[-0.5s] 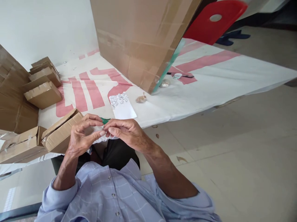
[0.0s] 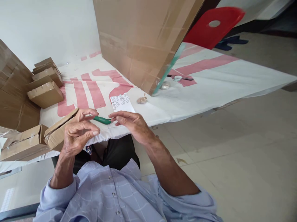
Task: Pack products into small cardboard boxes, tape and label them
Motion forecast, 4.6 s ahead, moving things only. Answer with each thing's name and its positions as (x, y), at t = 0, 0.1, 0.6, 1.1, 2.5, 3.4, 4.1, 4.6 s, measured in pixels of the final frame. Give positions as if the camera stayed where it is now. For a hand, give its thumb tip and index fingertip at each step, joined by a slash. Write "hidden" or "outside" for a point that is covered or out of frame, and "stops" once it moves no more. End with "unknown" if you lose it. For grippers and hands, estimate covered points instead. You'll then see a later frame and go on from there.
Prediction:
crumpled ball of tape: (142, 100) (142, 100) (142, 100) (142, 100) (96, 151) (83, 191) (83, 206) (83, 203)
left hand: (99, 133)/(100, 132) (104, 140)/(104, 139) (124, 132)/(123, 133) (143, 94)/(140, 95) (102, 163)/(101, 141) (80, 216)/(88, 178) (85, 221)/(91, 181) (97, 219)/(101, 186)
right hand: (113, 118)/(108, 118) (114, 115)/(108, 118) (125, 129)/(117, 134) (159, 122)/(154, 129) (123, 189)/(123, 188) outside outside outside/(86, 221)

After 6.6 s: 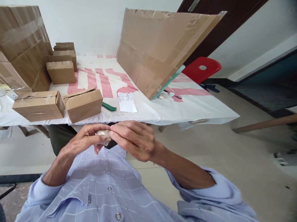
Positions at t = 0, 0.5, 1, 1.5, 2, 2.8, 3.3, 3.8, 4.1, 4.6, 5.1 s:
crumpled ball of tape: (103, 136) (104, 137) (106, 136) (105, 136) (105, 134) (102, 133) (102, 132) (103, 132) (104, 133) (107, 140) (111, 142)
left hand: (111, 137)/(115, 133) (113, 139)/(117, 132) (110, 138)/(115, 130) (112, 138)/(117, 131) (112, 138)/(115, 130) (107, 139)/(107, 128) (105, 138)/(105, 127) (108, 138)/(104, 127) (109, 139)/(104, 131) (111, 145)/(109, 142) (115, 149)/(116, 147)
right hand: (112, 141)/(110, 142) (114, 143)/(111, 143) (120, 141)/(113, 142) (115, 142)/(111, 142) (114, 140)/(111, 142) (123, 132)/(124, 140) (112, 151)/(108, 133) (118, 132)/(116, 138) (118, 133)/(116, 138) (117, 134)/(118, 142) (111, 136)/(114, 142)

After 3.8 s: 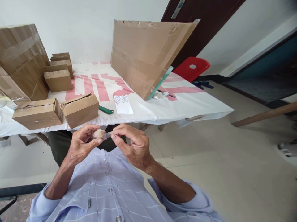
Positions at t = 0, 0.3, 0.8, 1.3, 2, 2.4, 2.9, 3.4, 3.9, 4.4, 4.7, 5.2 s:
crumpled ball of tape: (99, 134) (99, 136) (102, 143) (106, 144) (107, 144) (103, 127) (107, 122) (109, 124) (112, 118) (136, 95) (134, 96) (131, 98)
left hand: (104, 140)/(100, 130) (105, 141)/(100, 134) (107, 147)/(105, 144) (110, 150)/(111, 148) (109, 144)/(112, 148) (106, 127)/(102, 124) (105, 124)/(103, 114) (111, 129)/(109, 116) (112, 121)/(111, 119) (81, 112)/(80, 107) (69, 109)/(64, 106) (64, 105)/(68, 109)
right hand: (113, 134)/(111, 140) (113, 134)/(110, 140) (112, 136)/(113, 143) (106, 138)/(110, 144) (100, 134)/(98, 140) (104, 124)/(101, 129) (108, 123)/(106, 123) (110, 119)/(108, 123) (112, 117)/(109, 124) (135, 92)/(134, 97) (133, 93)/(133, 95) (97, 108)/(98, 109)

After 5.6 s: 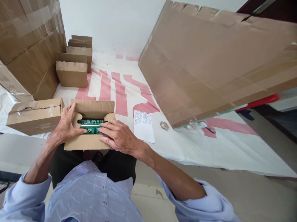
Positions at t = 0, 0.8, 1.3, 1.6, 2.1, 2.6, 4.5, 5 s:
small cardboard box: (90, 126) (94, 129) (95, 126) (97, 131) (96, 127) (99, 127) (99, 123) (99, 123)
green product carton: (90, 126) (88, 129) (90, 126) (92, 130) (91, 129) (99, 127) (98, 67) (96, 91)
left hand: (85, 130)/(76, 103) (87, 137)/(74, 109) (86, 140)/(72, 107) (76, 152)/(76, 112) (80, 144)/(74, 111) (83, 142)/(81, 111) unknown
right hand: (100, 137)/(100, 133) (97, 133)/(92, 124) (101, 131)/(93, 119) (99, 137)/(94, 126) (101, 135)/(93, 123) (106, 129)/(95, 117) (115, 58)/(104, 60) (106, 80)/(101, 88)

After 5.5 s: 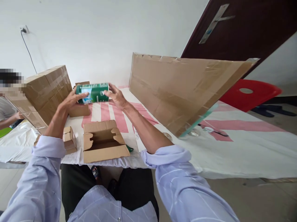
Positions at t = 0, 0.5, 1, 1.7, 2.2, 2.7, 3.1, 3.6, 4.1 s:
green utility knife: (129, 149) (129, 149) (129, 149) (129, 149) (120, 139) (121, 141) (122, 143) (121, 142) (114, 138)
small cardboard box: (103, 141) (105, 144) (104, 129) (79, 117) (81, 112) (82, 109) stops
green product carton: (93, 93) (82, 114) (81, 113) hidden hidden hidden hidden hidden hidden
small cardboard box with clear tape: (66, 141) (66, 141) (66, 141) (66, 141) (66, 141) (66, 141) (61, 141) (93, 141) (93, 141)
left hand: (88, 93)/(84, 89) (78, 119)/(75, 109) (82, 115)/(76, 110) (88, 130)/(87, 130) unknown
right hand: (102, 90)/(102, 84) (113, 133)/(110, 128) (114, 121)/(118, 124) (94, 111)/(96, 112) (121, 146)/(119, 140) (122, 145)/(121, 141) (123, 147)/(122, 143) (123, 147)/(122, 142) (109, 138)/(108, 138)

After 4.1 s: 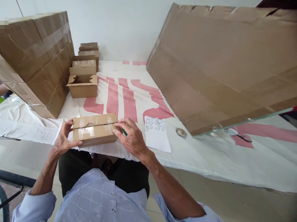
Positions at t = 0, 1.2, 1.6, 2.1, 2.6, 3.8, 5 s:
green utility knife: (123, 131) (125, 133) (126, 118) (95, 124) (126, 119) (145, 125) (136, 125)
left hand: (82, 142)/(73, 125) (86, 141)/(83, 125) (86, 141)/(83, 126) (87, 140)/(83, 127) (87, 140)/(82, 121) (85, 135)/(79, 114) (86, 130)/(85, 127)
right hand: (115, 128)/(114, 127) (125, 133)/(128, 131) (134, 121)/(132, 125) (108, 121)/(113, 125) (133, 121)/(141, 124) (116, 125)/(114, 125) (117, 127)/(117, 121)

